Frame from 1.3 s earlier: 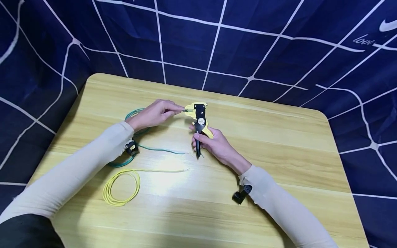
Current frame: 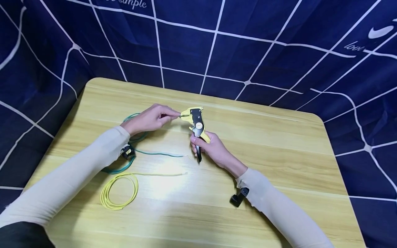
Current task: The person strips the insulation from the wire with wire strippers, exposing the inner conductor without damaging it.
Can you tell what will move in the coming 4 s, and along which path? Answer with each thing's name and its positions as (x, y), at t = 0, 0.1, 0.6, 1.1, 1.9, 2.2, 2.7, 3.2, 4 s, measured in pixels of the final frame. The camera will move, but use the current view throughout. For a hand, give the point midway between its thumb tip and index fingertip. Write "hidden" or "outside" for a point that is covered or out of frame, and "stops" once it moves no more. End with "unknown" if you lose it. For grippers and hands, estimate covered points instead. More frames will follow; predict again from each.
yellow and black wire stripper: (197, 127) (198, 128) (198, 128) (199, 127) (207, 128) (212, 128) (229, 134) (247, 146) (259, 160)
left hand: (182, 116) (182, 116) (184, 119) (184, 120) (186, 116) (185, 115) (180, 115) (180, 116) (179, 153)
right hand: (196, 139) (196, 139) (197, 141) (199, 141) (204, 137) (212, 132) (235, 136) (257, 148) (270, 164)

